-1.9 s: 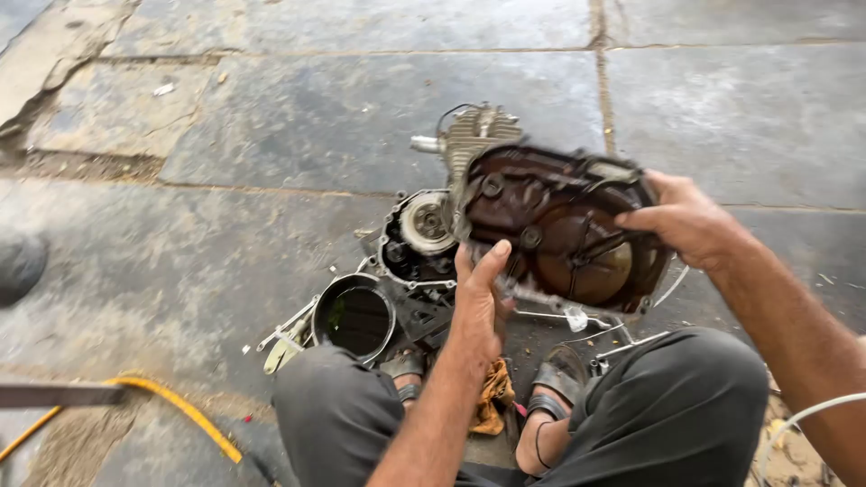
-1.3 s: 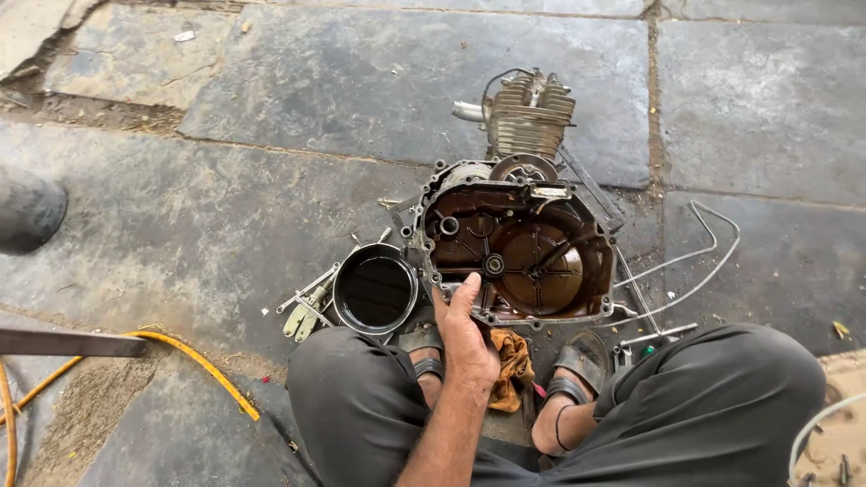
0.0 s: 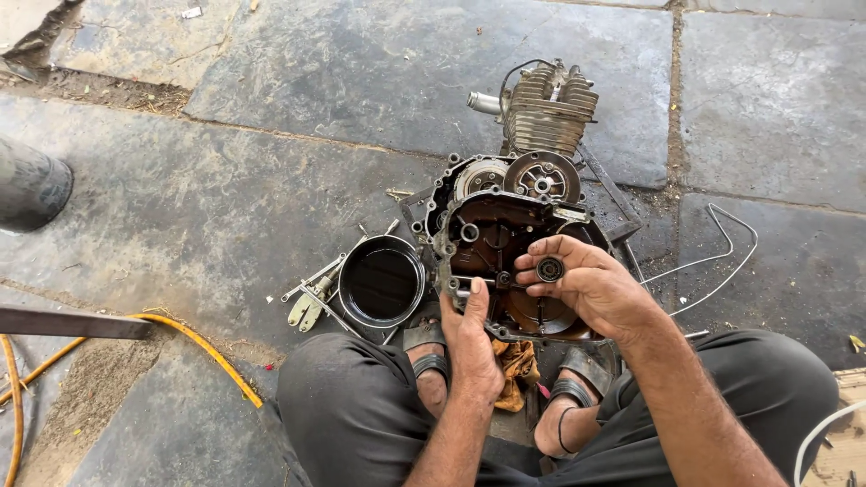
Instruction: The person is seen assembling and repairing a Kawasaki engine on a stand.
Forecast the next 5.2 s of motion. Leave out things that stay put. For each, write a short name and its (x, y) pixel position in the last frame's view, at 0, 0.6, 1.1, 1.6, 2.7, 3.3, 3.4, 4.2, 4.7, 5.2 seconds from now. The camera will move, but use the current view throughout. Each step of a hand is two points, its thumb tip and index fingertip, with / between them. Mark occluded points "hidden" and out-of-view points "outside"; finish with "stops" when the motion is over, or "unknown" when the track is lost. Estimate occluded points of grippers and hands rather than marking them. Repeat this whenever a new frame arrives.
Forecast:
silver Kawasaki clutch cover: (521, 262) (391, 232) (310, 229) (317, 226) (375, 225) (382, 223) (384, 219) (387, 218) (374, 223) (376, 223)
small round bearing: (549, 269) (561, 246) (518, 214) (484, 189) hidden hidden hidden hidden hidden hidden
left hand: (476, 282)/(467, 273) (333, 276)/(345, 260) (250, 294)/(277, 266) (267, 291)/(297, 269) (330, 269)/(332, 271) (338, 266)/(340, 258) (341, 267)/(340, 263) (333, 268)/(339, 259) (331, 271)/(334, 274) (330, 271)/(336, 279)
right hand: (556, 283)/(534, 251) (572, 255)/(551, 223) (499, 180)/(483, 167) (493, 196)/(478, 182) (434, 234)/(427, 227) (389, 247)/(379, 233) (378, 244)/(372, 247) (385, 242)/(385, 239) (427, 232)/(420, 232) (438, 206)/(428, 211)

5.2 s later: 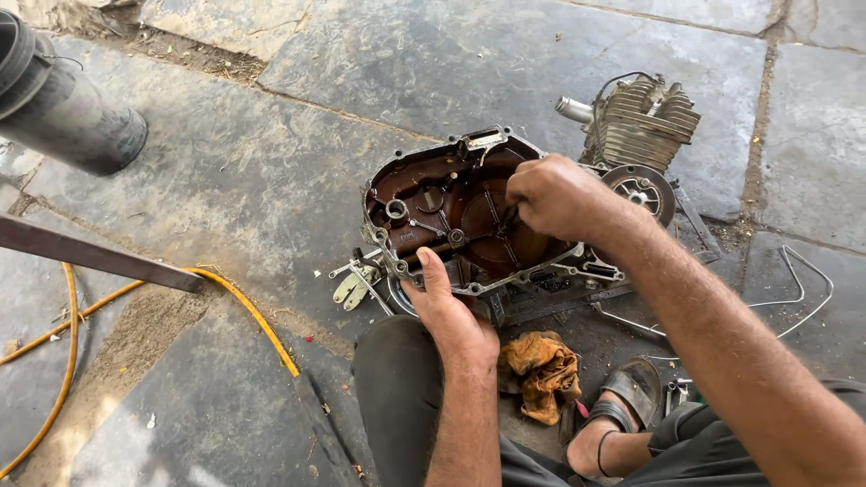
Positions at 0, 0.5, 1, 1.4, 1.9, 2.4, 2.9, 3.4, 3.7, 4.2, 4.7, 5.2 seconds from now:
silver Kawasaki clutch cover: (467, 212) (469, 213) (470, 213) (481, 208) (583, 234) (568, 234) (558, 242) (578, 234) (576, 234) (567, 236) stops
left hand: (422, 254)/(411, 262) (424, 257)/(414, 248) (423, 257)/(428, 245) (417, 261)/(430, 236) (517, 265)/(510, 232) (532, 248)/(472, 230) (539, 245)/(453, 234) (559, 244)/(535, 220) (560, 233)/(550, 226) (548, 234)/(538, 230) (549, 237)/(537, 234) (539, 232)/(444, 214)
right hand: (529, 205)/(517, 209) (525, 231)/(513, 230) (573, 217)/(555, 203) (750, 212)/(694, 217) (652, 288)/(667, 236) (651, 290)/(681, 211) (641, 300)/(680, 228) (616, 314)/(642, 262) (614, 318)/(653, 259) (607, 320)/(650, 260) (604, 319)/(644, 261) (616, 319)/(640, 262)

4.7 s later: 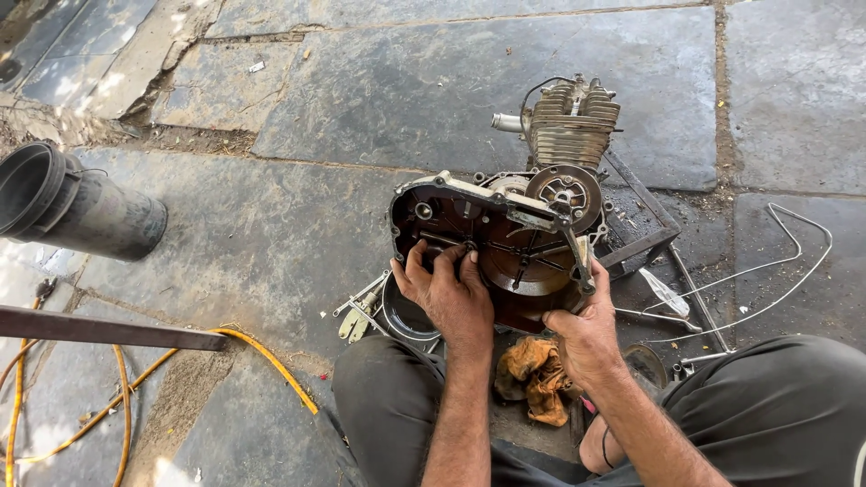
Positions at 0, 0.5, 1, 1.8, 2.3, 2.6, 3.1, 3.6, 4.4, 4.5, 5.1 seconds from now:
silver Kawasaki clutch cover: (492, 249) (497, 252) (502, 269) (492, 255) (483, 249) (481, 248) (478, 247) (469, 240) (545, 176) (548, 172) (549, 147)
left hand: (472, 253)/(462, 252) (443, 254)/(361, 257) (426, 290)/(408, 260) (436, 318)/(381, 283) (432, 301)/(379, 278) (423, 298)/(378, 279) (418, 299)/(375, 278) (391, 281)/(356, 254) (460, 155)/(435, 124) (460, 144)/(436, 121) (429, 120)/(419, 117)
right hand: (547, 318)/(576, 252) (556, 316)/(572, 255) (572, 289)/(592, 249) (467, 275)/(474, 258) (466, 263)/(468, 253) (469, 267)/(472, 269) (458, 263)/(465, 266) (597, 258)/(605, 244) (676, 192)/(586, 189) (676, 177)/(588, 183) (668, 138)/(609, 139)

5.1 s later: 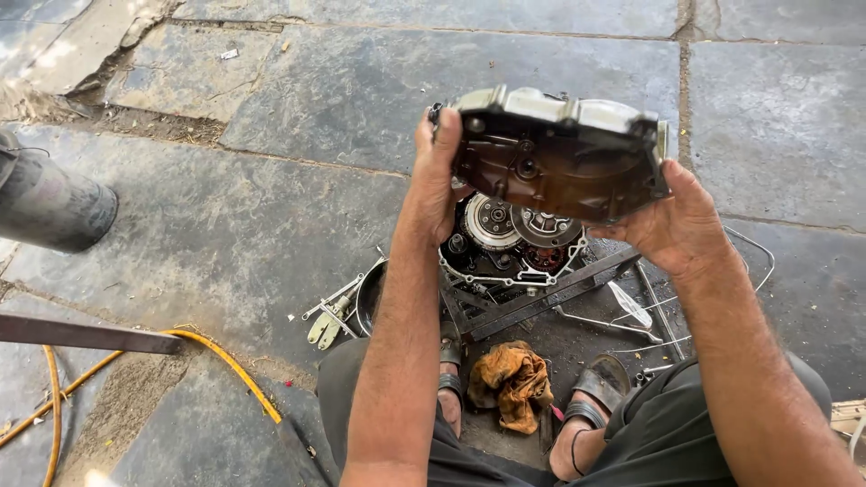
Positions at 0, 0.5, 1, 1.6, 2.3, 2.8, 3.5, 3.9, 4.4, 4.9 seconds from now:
silver Kawasaki clutch cover: (558, 156) (547, 145) (542, 146) (501, 156) (490, 131) (446, 117) (416, 120) (414, 120) (421, 122) (427, 125)
small metal clutch push pin: hidden hidden hidden hidden hidden (527, 205) (486, 207) (483, 216) stops
left hand: (449, 117)/(428, 114) (444, 126)/(427, 127) (439, 146)/(429, 135) (421, 173)/(412, 152) (415, 170)/(393, 160) (371, 171)/(362, 161) (344, 171)/(342, 171) (342, 171)/(343, 172) (348, 171)/(349, 173) (355, 172)/(349, 175)
right hand: (671, 158)/(611, 154) (643, 154)/(597, 127) (640, 148)/(594, 129) (615, 144)/(607, 149) (477, 159)/(476, 160) (541, 203)/(543, 199) (505, 205)/(499, 203) (503, 216)/(498, 208) (503, 214)/(501, 212) (500, 221)/(499, 210)

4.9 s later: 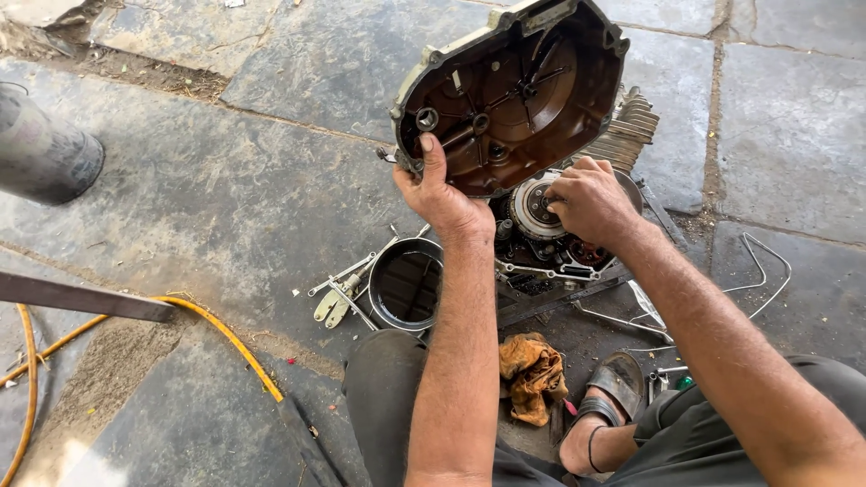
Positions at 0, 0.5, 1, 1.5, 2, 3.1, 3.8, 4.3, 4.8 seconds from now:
silver Kawasaki clutch cover: (509, 97) (509, 102) (539, 115) (627, 113) (649, 103) (589, 186) (572, 212) stops
left hand: (430, 140)/(407, 144) (435, 143)/(410, 137) (451, 146)/(433, 122) (536, 109)/(496, 101) (536, 80)/(520, 88) (499, 153)/(506, 137) (492, 187)/(494, 169) (498, 189)/(491, 169) (501, 189)/(491, 174)
right hand: (549, 210)/(548, 198) (551, 211)/(549, 196) (703, 122)/(632, 139) (792, 95)/(696, 105) (797, 106)/(728, 101) (676, 175)/(678, 134) (647, 212)/(657, 166) (636, 219)/(649, 171) (634, 210)/(646, 167)

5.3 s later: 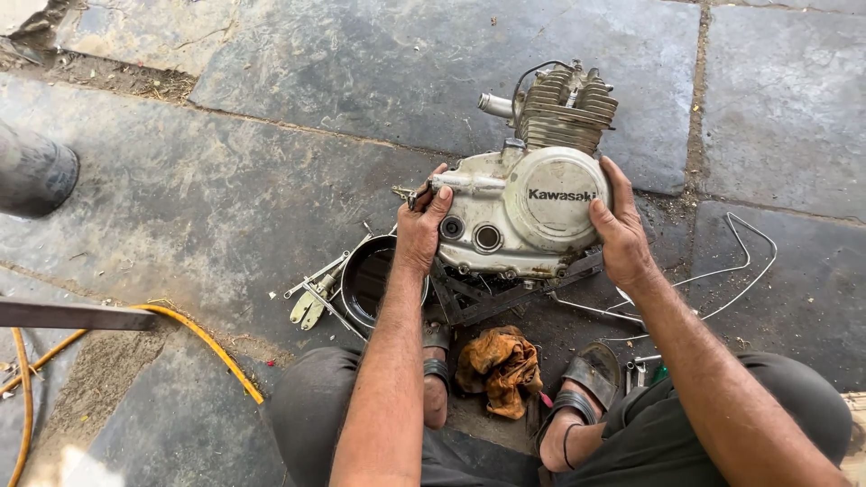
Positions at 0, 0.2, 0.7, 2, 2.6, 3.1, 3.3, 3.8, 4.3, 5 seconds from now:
left hand: (449, 187)/(445, 169) (450, 187)/(445, 166) (446, 189)/(444, 170) (452, 188)/(449, 172) (444, 184)/(447, 177) (443, 184)/(449, 174) (441, 189)/(445, 177) (447, 185)/(449, 179) (432, 183)/(442, 184) (429, 185)/(430, 188)
right hand: (595, 197)/(605, 158) (599, 194)/(607, 156) (579, 214)/(603, 160) (593, 188)/(598, 159) (590, 188)/(594, 160) (589, 194)/(593, 163) (581, 196)/(593, 159) (589, 186)/(593, 162) (560, 218)/(586, 166) (562, 218)/(587, 167)

